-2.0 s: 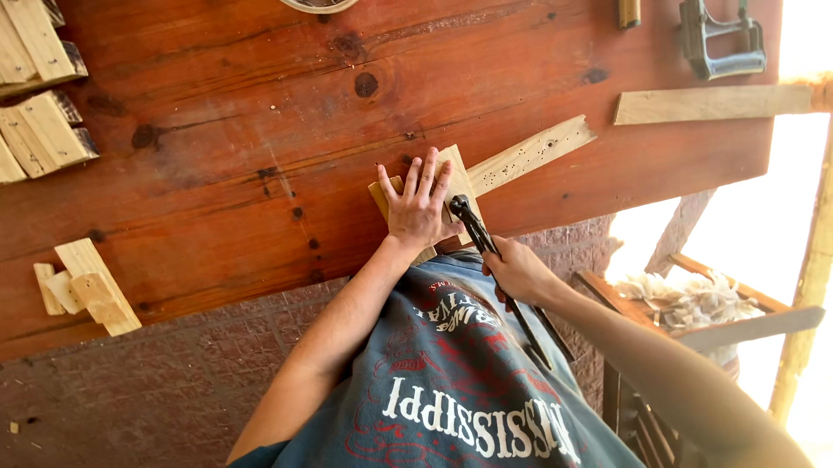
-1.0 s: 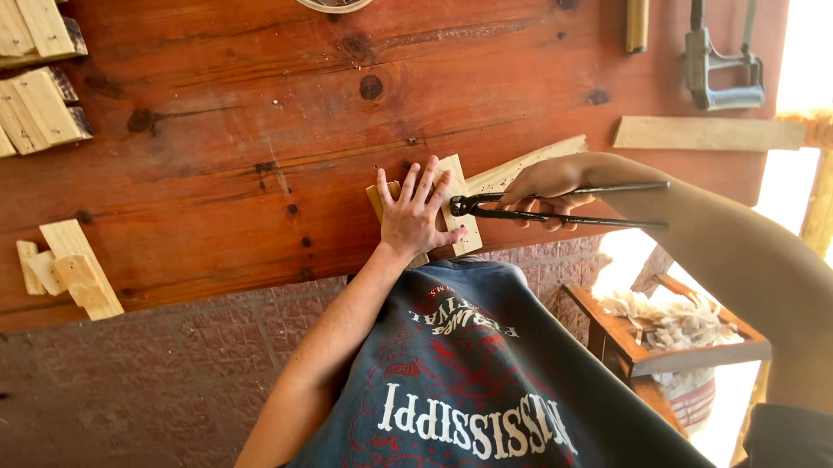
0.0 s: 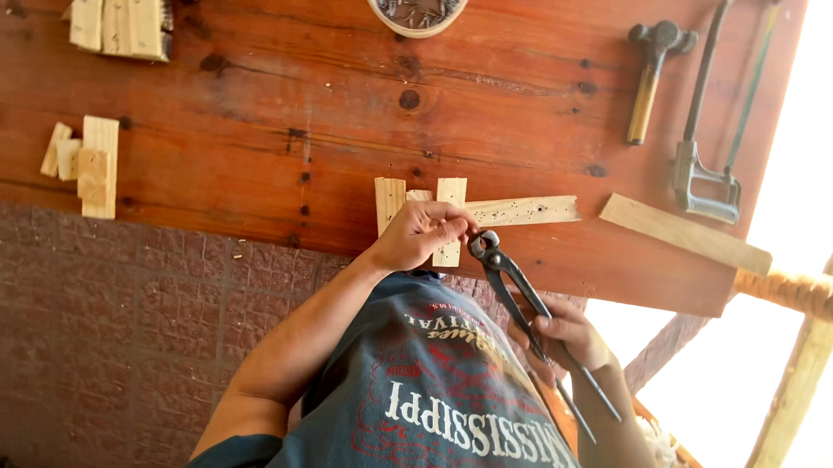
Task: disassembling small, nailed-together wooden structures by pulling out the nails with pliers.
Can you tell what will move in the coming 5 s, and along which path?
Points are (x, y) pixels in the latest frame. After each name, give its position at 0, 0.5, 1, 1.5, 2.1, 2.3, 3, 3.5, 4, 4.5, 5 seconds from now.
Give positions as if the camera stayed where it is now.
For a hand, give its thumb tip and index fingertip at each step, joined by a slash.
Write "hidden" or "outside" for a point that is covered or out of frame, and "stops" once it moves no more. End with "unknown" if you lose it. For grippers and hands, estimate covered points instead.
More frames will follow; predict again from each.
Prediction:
black long-handled pincer pliers: (531, 319) (487, 327) (475, 275) (480, 314) (564, 308) (599, 269) (595, 215) stops
short flat wooden slat with nail holes: (450, 218) (450, 218) (450, 218) (450, 218) (473, 216) (493, 206) (553, 244) (536, 241) (383, 242) (199, 263) (127, 203)
small metal nail: (470, 235) (413, 255) (400, 96) hidden hidden hidden hidden hidden hidden hidden hidden
left hand: (466, 221)/(479, 216) (414, 251)/(416, 255) (397, 96)/(398, 103) (453, 129)/(455, 127) (467, 188)/(458, 182) (468, 190)/(461, 189) (520, 240)/(514, 239) (499, 251)/(493, 247) (332, 273)/(333, 268) (174, 308)/(173, 303) (123, 246)/(124, 245)
right hand: (538, 320)/(507, 297) (495, 333)/(454, 304) (474, 270)/(456, 239) (483, 305)/(477, 277) (559, 299)/(552, 283) (588, 269)/(581, 255) (586, 224)/(601, 216) (610, 232)/(595, 230) (431, 235)/(429, 229) (210, 241)/(218, 229) (116, 174)/(119, 161)

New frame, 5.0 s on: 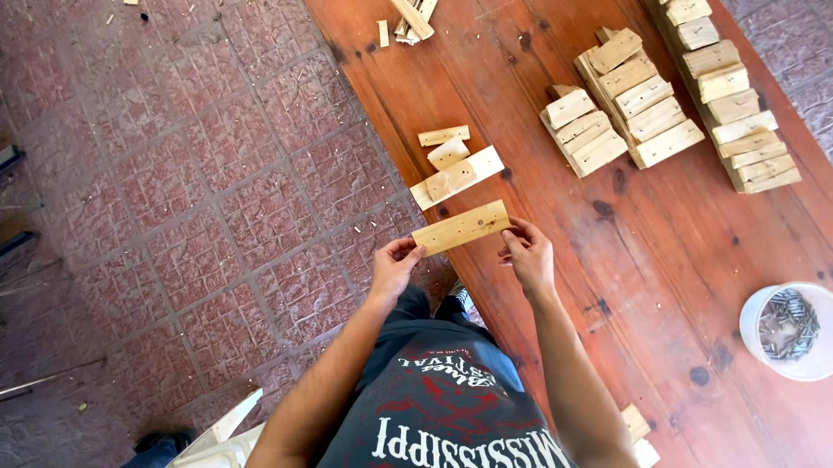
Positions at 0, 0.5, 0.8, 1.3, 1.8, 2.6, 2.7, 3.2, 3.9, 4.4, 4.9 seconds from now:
short flat wooden slat with nail holes: (461, 227) (457, 180) stops
nailed wooden structure with long slat and cross blocks: (640, 445) (640, 445) (640, 445) (640, 445) (640, 445) (640, 445) (640, 445) (640, 445) (640, 445) outside outside
left hand: (424, 247)/(420, 242) (425, 202)/(422, 203) (424, 194)/(416, 200) (445, 251)/(436, 252) (585, 451)/(580, 445) outside outside outside outside outside/(644, 457) outside/(655, 456)
right hand: (506, 231)/(509, 220) (491, 172)/(500, 163) (481, 180)/(494, 172) (491, 306)/(496, 302) outside outside outside outside outside outside outside

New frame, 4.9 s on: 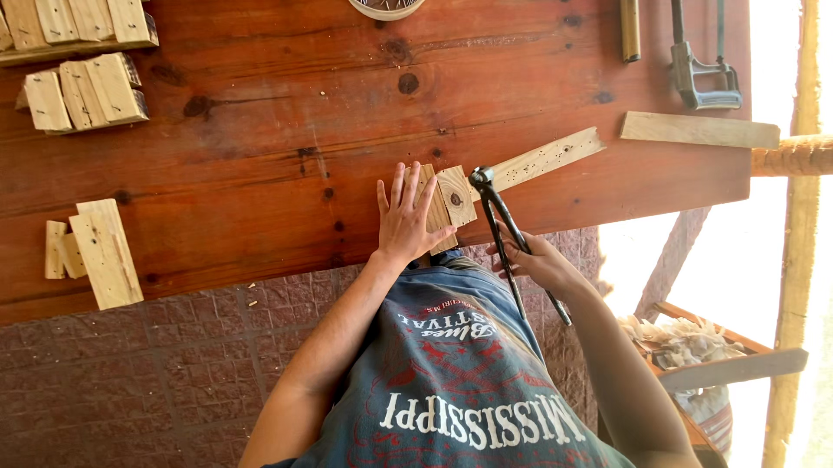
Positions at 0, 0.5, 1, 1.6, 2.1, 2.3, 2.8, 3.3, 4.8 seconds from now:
black long-handled pincer pliers: (509, 238) (514, 251) (525, 245) (523, 224) (516, 206) (504, 201) (513, 214) (520, 222) (491, 166)
left hand: (455, 227)/(435, 179) (466, 222)/(445, 166) (466, 221)/(443, 166) (465, 221)/(443, 166) (465, 221)/(445, 165) (467, 220)/(447, 162) (470, 214)/(459, 164) stops
right hand: (505, 244)/(495, 223) (512, 259)/(499, 239) (509, 247)/(502, 245) (497, 227)/(496, 224) (481, 209)/(482, 214) (472, 203)/(476, 206) (487, 210)/(488, 219) (502, 213)/(502, 225) (461, 176)/(467, 176)

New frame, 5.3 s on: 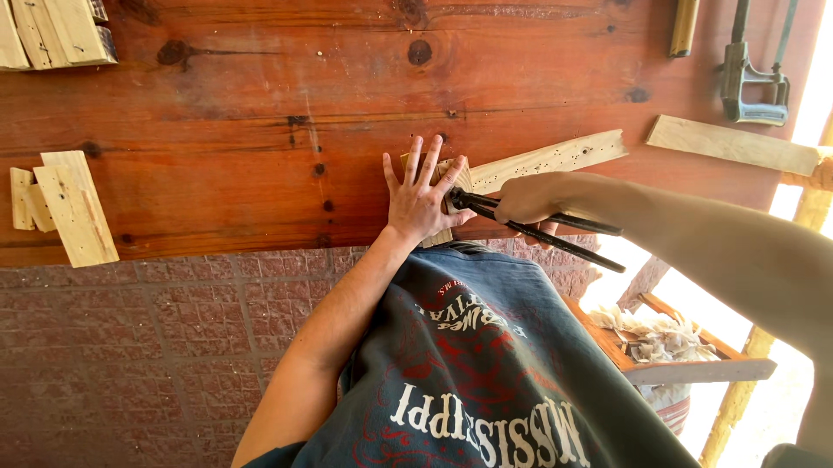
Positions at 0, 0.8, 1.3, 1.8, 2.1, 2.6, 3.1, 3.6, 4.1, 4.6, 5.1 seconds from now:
black long-handled pincer pliers: (531, 220) (514, 248) (527, 243) (530, 248) (532, 250) (535, 246) (532, 244) (531, 241) (534, 228) (532, 225) (539, 236)
right hand: (501, 224)/(506, 227) (493, 239)/(496, 252) (507, 247)/(518, 251) (518, 247)/(526, 246) (514, 248)/(523, 254) (515, 242)/(525, 252) (522, 248)/(533, 248) (527, 250)/(533, 249) (502, 224)/(509, 227) (494, 220)/(504, 229) (506, 230)/(513, 240)

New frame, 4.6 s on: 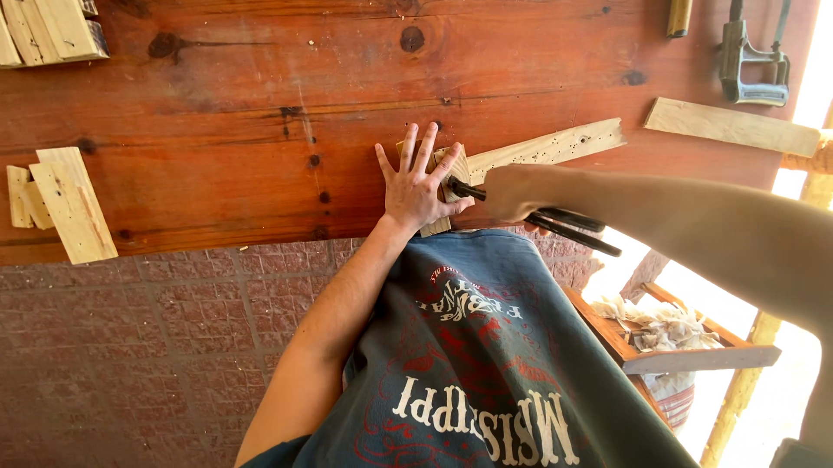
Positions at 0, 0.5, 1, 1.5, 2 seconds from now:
black long-handled pincer pliers: (530, 213) (537, 224) (520, 198) (525, 160) (519, 215)
right hand: (491, 209)/(502, 218) (503, 218)/(511, 228) (483, 199)/(490, 206) (482, 178)/(495, 181) (490, 210)/(496, 226)

